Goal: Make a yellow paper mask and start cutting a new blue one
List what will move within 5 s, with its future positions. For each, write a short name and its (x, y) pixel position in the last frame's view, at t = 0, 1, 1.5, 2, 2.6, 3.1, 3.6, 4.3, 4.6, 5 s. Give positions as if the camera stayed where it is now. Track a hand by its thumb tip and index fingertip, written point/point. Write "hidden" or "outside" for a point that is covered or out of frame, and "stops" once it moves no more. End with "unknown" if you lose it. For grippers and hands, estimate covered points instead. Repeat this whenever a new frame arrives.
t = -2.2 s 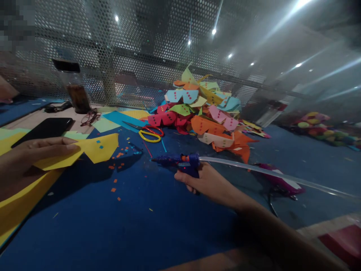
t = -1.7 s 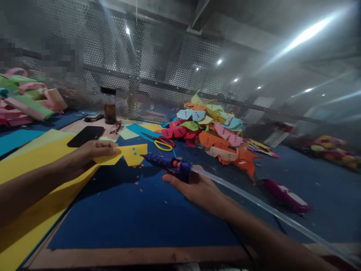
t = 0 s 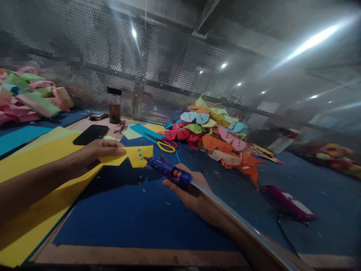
yellow paper mask: (127, 154) (141, 156) (142, 159) (145, 157) (147, 160) stops
blue hot glue gun with glue stick: (172, 172) (182, 163) (173, 168) (164, 173) stops
left hand: (128, 151)/(126, 154) (140, 153)/(138, 157) (135, 159)/(134, 153) (139, 158)/(136, 156) (139, 159)/(136, 159) stops
right hand: (165, 181)/(171, 183) (173, 172)/(174, 173) (167, 177)/(174, 179) (160, 183)/(166, 181) (160, 183)/(166, 182) (160, 183)/(165, 183) (159, 183)/(166, 183) stops

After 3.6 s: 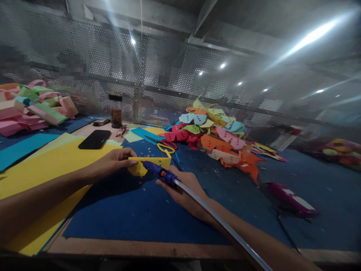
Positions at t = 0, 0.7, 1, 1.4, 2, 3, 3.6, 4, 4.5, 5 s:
blue hot glue gun with glue stick: (161, 173) (161, 173) (161, 173) (161, 173) (161, 174) (162, 173) (160, 175) (160, 175) (162, 173) (170, 163)
right hand: (158, 181)/(165, 181) (158, 182)/(166, 182) (158, 182)/(166, 182) (159, 182)/(167, 183) (159, 182)/(167, 184) (159, 182)/(166, 183) (162, 183)/(166, 181) (163, 183)/(167, 182) (160, 182)/(167, 183) (160, 173)/(163, 174)

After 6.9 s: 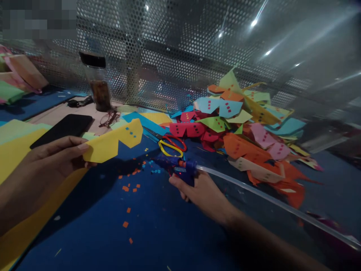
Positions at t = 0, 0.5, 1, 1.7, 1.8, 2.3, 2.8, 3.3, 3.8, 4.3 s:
yellow paper mask: (116, 139) (116, 142) (116, 142) (116, 146) (117, 147) (125, 161) (132, 172) (133, 173) stops
blue hot glue gun with glue stick: (178, 166) (170, 171) (170, 171) (174, 179) (176, 184) (169, 194) (162, 204) (159, 207) (161, 207) (158, 208)
left hand: (90, 148)/(88, 148) (91, 148)/(91, 150) (91, 148)/(90, 150) (96, 154)/(94, 156) (97, 155)/(92, 157) (101, 167)/(100, 167) (105, 176)/(103, 177) (105, 179)/(105, 177) (105, 177)/(103, 178) (104, 181)/(103, 180)
right hand: (170, 177)/(173, 181) (163, 183)/(170, 186) (163, 182)/(168, 185) (157, 196)/(166, 194) (156, 201)/(164, 195) (155, 215)/(167, 211) (153, 223)/(158, 208) (151, 224)/(156, 211) stops

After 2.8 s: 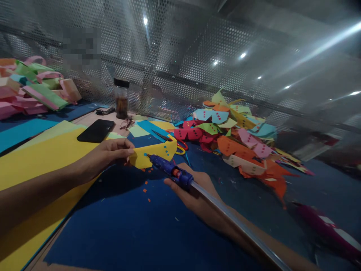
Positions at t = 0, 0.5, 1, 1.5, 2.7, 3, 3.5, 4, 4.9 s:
right hand: (168, 180)/(170, 176) (167, 180)/(169, 177) (168, 181)/(169, 177) (167, 181)/(169, 177) (166, 182)/(172, 183) (166, 182)/(173, 184) stops

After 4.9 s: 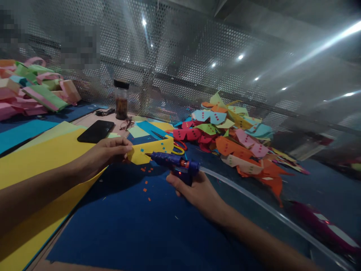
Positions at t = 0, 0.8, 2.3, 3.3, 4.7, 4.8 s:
yellow paper mask: (151, 149) (138, 134) (139, 135) (152, 152) stops
blue hot glue gun with glue stick: hidden (186, 157) (185, 155) (176, 172) (172, 173) (172, 174)
left hand: (135, 147)/(132, 152) (125, 138)/(122, 138) (123, 140)/(123, 139) (137, 150)/(133, 154) stops

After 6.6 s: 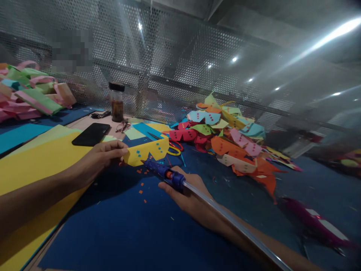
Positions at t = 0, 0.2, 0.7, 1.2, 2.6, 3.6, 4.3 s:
blue hot glue gun with glue stick: (166, 173) (166, 173) (166, 173) (166, 173) (175, 165) (166, 172) (166, 172)
right hand: (161, 182)/(166, 182) (161, 183)/(167, 184) (161, 182)/(168, 183) (161, 183)/(169, 184) (164, 175)/(166, 178) (161, 182)/(167, 182) (161, 181)/(169, 183)

